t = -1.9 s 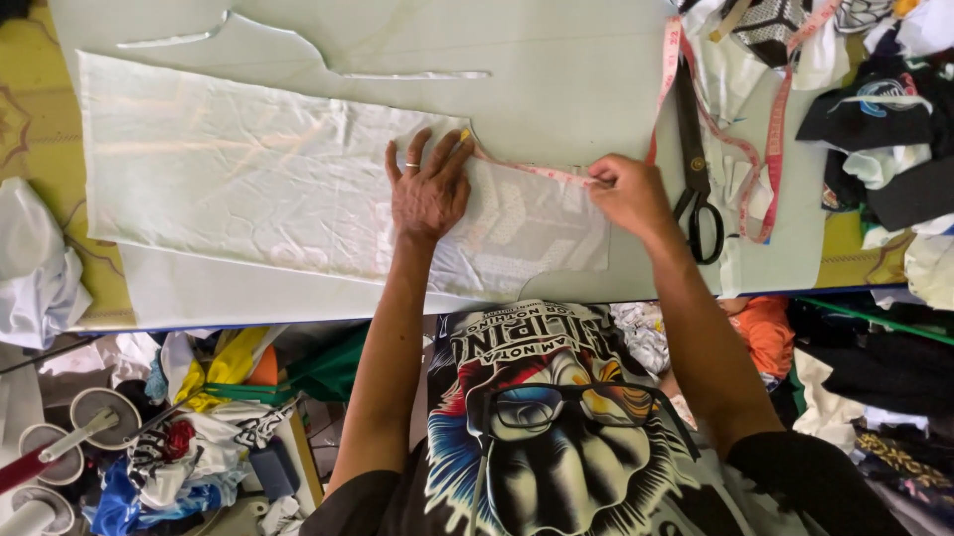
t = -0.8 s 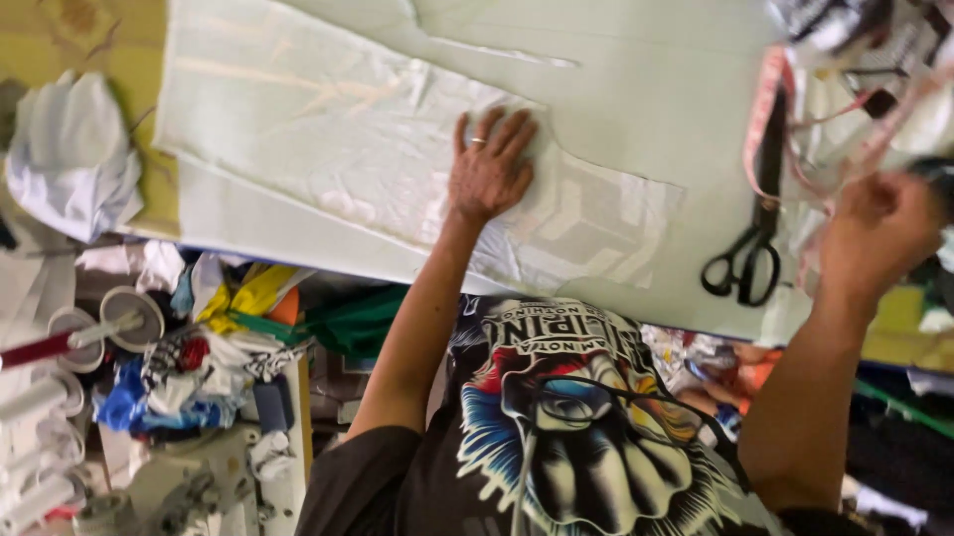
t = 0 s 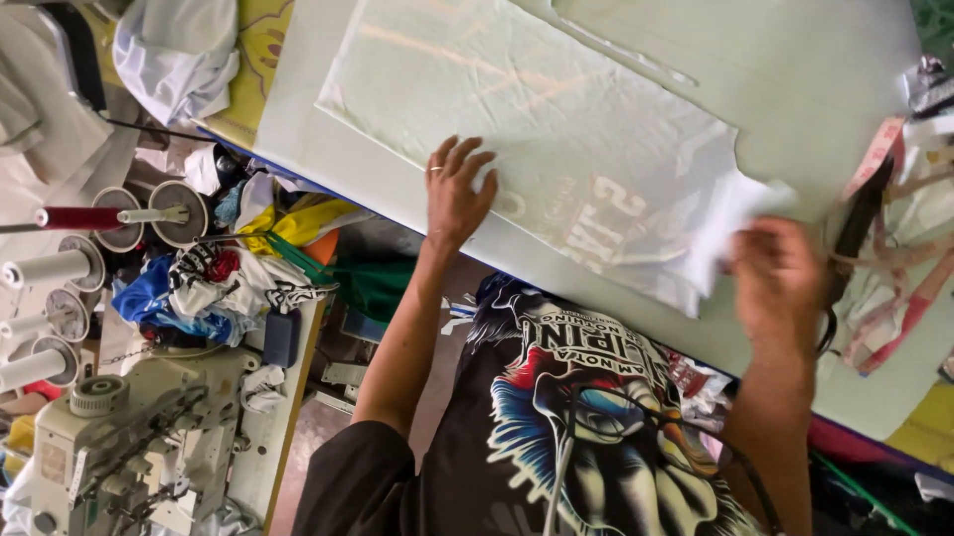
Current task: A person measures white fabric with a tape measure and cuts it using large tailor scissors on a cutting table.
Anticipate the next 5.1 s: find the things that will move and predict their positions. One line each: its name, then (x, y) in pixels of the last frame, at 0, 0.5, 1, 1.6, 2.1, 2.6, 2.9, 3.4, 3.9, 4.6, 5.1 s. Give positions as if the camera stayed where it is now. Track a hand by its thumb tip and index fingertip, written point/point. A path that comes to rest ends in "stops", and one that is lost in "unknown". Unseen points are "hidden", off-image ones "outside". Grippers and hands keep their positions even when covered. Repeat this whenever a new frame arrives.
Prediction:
white fabric panel: (544, 127) (541, 138) (630, 150) stops
large black tailor scissors: (850, 238) (850, 238) (850, 238) (807, 299) (540, 338) (526, 289) (524, 280) (522, 252) (514, 216) (514, 157) (508, 128)
left hand: (494, 170)/(494, 152) (442, 190)/(441, 177) (464, 230)/(462, 215) (509, 203)/(506, 166) (513, 219)/(508, 178) (510, 221)/(505, 183) (511, 223)/(506, 182) (510, 223)/(504, 181) (509, 224)/(503, 183) (506, 225)/(500, 186) (504, 225)/(497, 189)
right hand: (746, 256)/(749, 237) (689, 209)/(699, 209) (859, 244)/(875, 247) (773, 343)/(794, 330) (528, 386)/(541, 378) (503, 326)/(520, 336) (498, 323)/(519, 341) (498, 286)/(522, 310) (492, 250)/(517, 282) (502, 184)/(518, 218) (504, 156)/(513, 196)

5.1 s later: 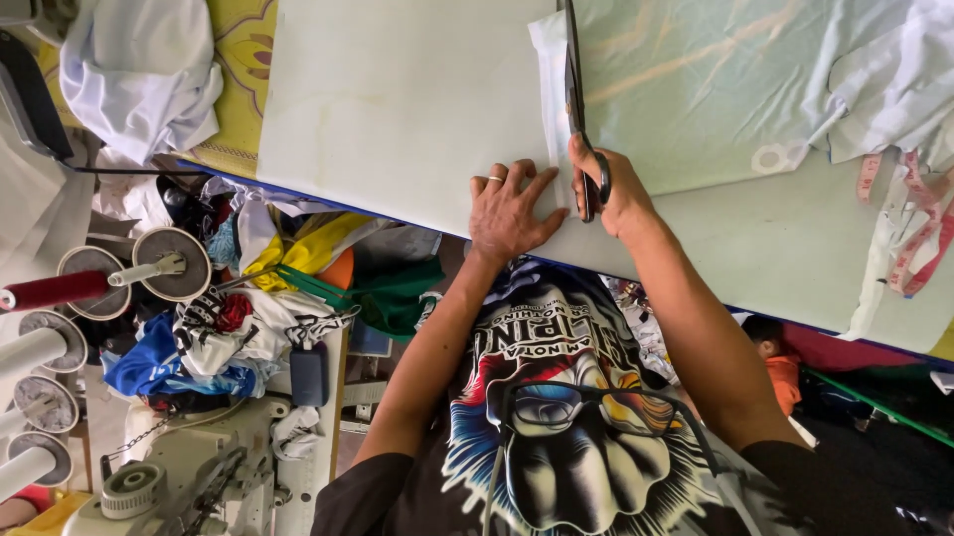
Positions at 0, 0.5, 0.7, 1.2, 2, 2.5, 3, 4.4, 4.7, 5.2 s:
large black tailor scissors: (577, 104) (575, 111) (603, 162) (595, 246) (533, 171) (537, 126) (537, 122) (527, 182) (530, 172) (522, 171)
white fabric strip with green print: (553, 89) (553, 89) (553, 89) (504, 189) outside (342, 487) (420, 461) (421, 258) (422, 329) (424, 522)
short white fabric scrap: hidden hidden hidden hidden hidden hidden hidden (520, 77) (485, 97) (485, 97)
left hand: (565, 210)/(552, 172) (566, 206)/(546, 177) (554, 183)/(531, 182) (528, 101)/(524, 106) (421, 335)/(406, 341) (438, 316)/(406, 300) (456, 401)/(415, 358) (361, 392)/(345, 330) (380, 421)/(358, 361) (419, 466)/(385, 425)
right hand: (569, 136)/(575, 177) (550, 150)/(576, 179) (587, 218)/(615, 237) (585, 301)/(599, 305) (481, 246)/(471, 243) (545, 153)/(544, 108) (555, 182)/(552, 144) (554, 201)/(567, 214) (543, 213)/(573, 198) (545, 214)/(577, 181)

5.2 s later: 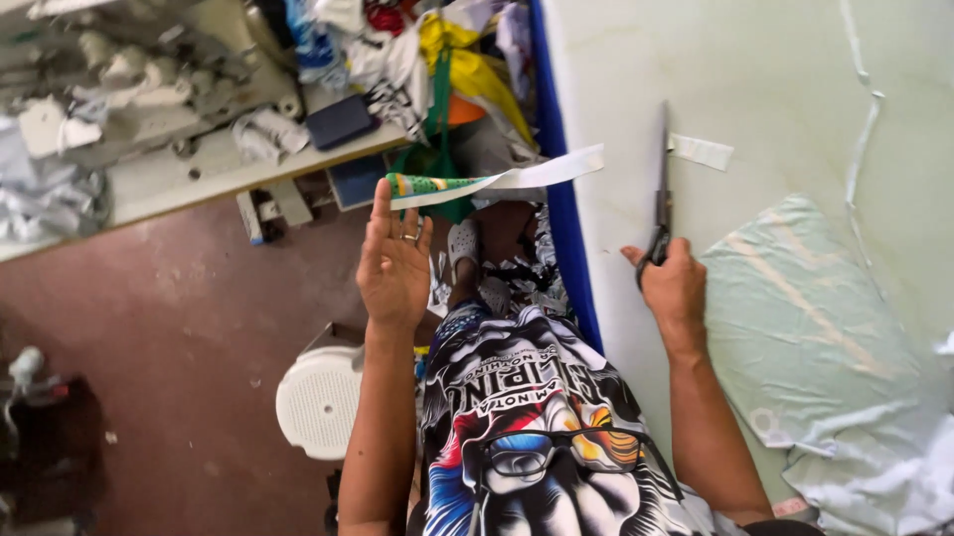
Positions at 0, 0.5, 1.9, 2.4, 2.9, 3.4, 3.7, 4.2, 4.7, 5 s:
white fabric strip with green print: (495, 180) (478, 288) (484, 298) (458, 296) (512, 277) (521, 253) (499, 300) (434, 314) (489, 248) (468, 291)
left hand: (373, 229)/(385, 183) (474, 308)/(470, 260) (450, 289)/(479, 302) (451, 267)/(429, 273) (504, 348)/(497, 305) (489, 334)/(492, 321) (456, 292)/(465, 292) (416, 338)/(418, 353) (452, 354)/(451, 325) (475, 305)/(470, 273)
right hand: (624, 249)/(662, 262) (561, 236)/(507, 225) (492, 291)/(474, 234) (486, 314)/(475, 237) (533, 211)/(547, 152) (590, 159)/(592, 104) (556, 269)/(497, 195) (467, 266)/(468, 202) (499, 242)/(502, 159) (470, 290)/(462, 207)

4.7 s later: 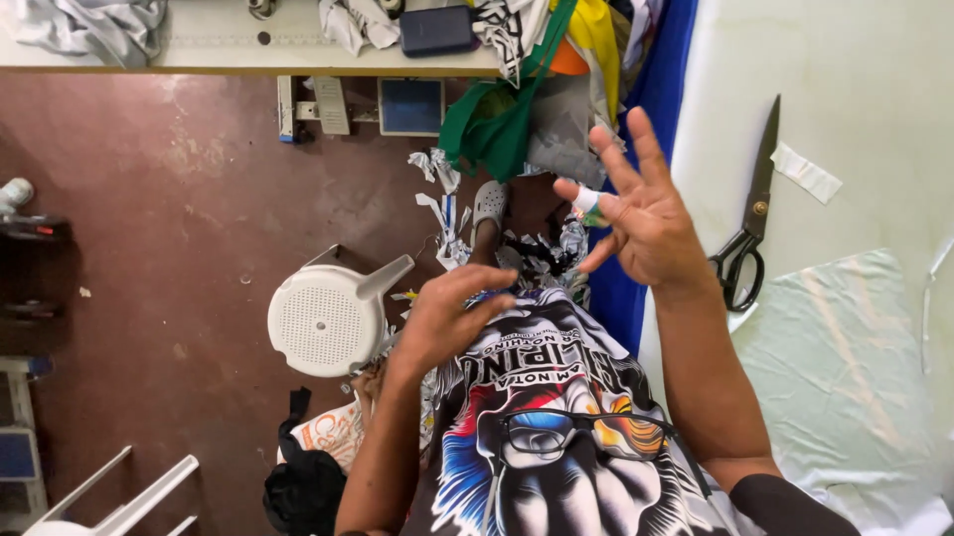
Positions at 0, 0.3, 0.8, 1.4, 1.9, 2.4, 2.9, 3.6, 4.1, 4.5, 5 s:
white fabric strip with green print: (590, 207) (551, 245) (549, 256) (519, 242) (578, 233) (566, 213) (521, 209) (556, 221) (585, 214) (596, 211) (555, 252)
left hand: (513, 304)/(521, 274) (547, 262)/(550, 228) (511, 227)/(529, 241) (528, 234)/(514, 228) (540, 316)/(538, 276) (553, 278)/(562, 269) (510, 198)/(516, 203) (547, 248)/(552, 205) (557, 260)/(559, 259) (559, 284)/(560, 282) (532, 226)/(536, 228)
right hand: (602, 204)/(643, 116) (563, 244)/(585, 153) (571, 254)/(578, 168) (569, 225)/(566, 173) (689, 119)/(674, 85) (654, 161)/(614, 93) (595, 213)/(592, 152) (575, 220)/(606, 117) (628, 182)/(682, 93) (642, 179)/(680, 87) (609, 248)/(596, 134)

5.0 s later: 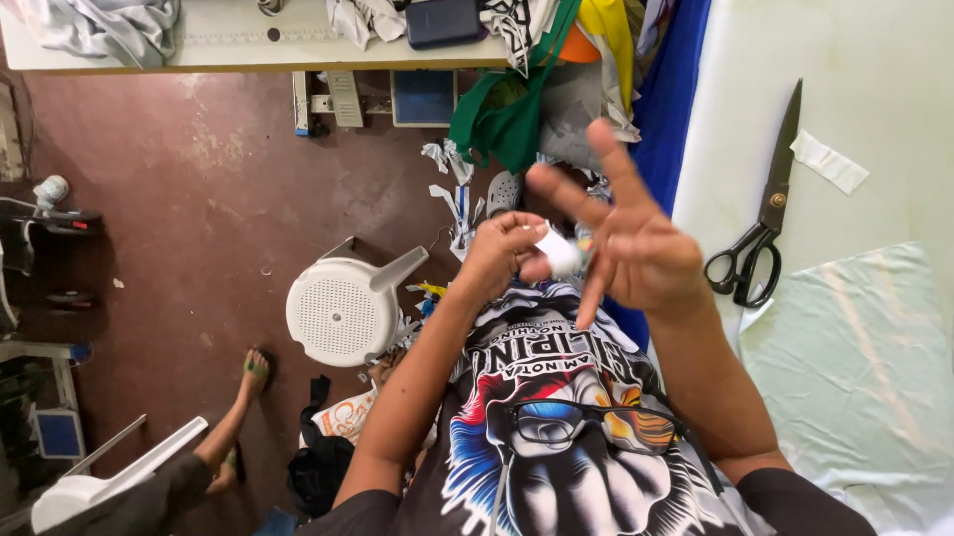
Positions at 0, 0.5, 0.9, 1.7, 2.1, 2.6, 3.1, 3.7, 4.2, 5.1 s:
white fabric strip with green print: (558, 250) (537, 230) (549, 232) (530, 243) (531, 238) (520, 247) (524, 246) (531, 251) (528, 260) (514, 263)
left hand: (537, 222)/(541, 223) (526, 246)/(521, 244) (556, 283)/(571, 278) (489, 230)/(498, 220) (515, 246)/(530, 240) (517, 238)/(515, 244) (503, 244)/(519, 235) (545, 258)/(544, 252) (543, 269)/(543, 265) (530, 271)/(527, 268)
right hand: (606, 249)/(594, 132) (583, 189)/(601, 135) (617, 150)/(595, 135) (612, 190)/(565, 140) (651, 190)/(576, 136) (531, 241)/(502, 172) (534, 257)/(518, 167) (537, 272)/(511, 188) (531, 277)/(501, 212) (529, 286)/(486, 222)

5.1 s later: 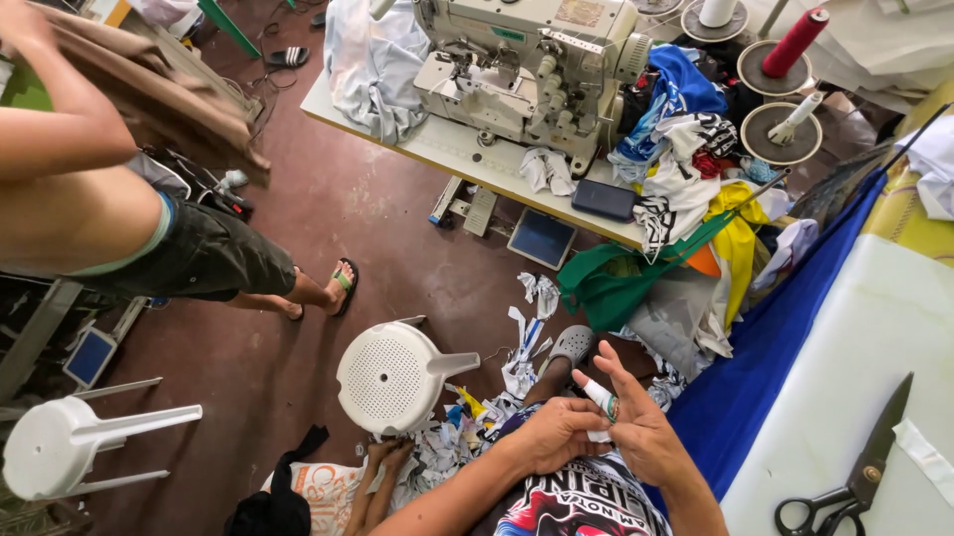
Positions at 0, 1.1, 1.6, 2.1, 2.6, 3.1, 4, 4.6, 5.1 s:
large black tailor scissors: (868, 475) (868, 475) (868, 475) (868, 475) (868, 475) (868, 475) outside outside outside
white fabric strip with green print: (601, 408) (589, 411) (596, 416) (622, 411) (709, 427) (798, 471) hidden hidden hidden
left hand: (610, 423)/(608, 419) (598, 414)/(601, 415) (607, 428)/(598, 426) (624, 423)/(608, 422) (681, 414)/(681, 418) (809, 444)/(801, 447) outside outside (784, 388)/(777, 379)
right hand: (608, 435)/(596, 361) (602, 436)/(588, 359) (608, 439)/(586, 367) (640, 439)/(629, 371) (734, 454)/(765, 395) (858, 509)/(895, 490) outside outside outside

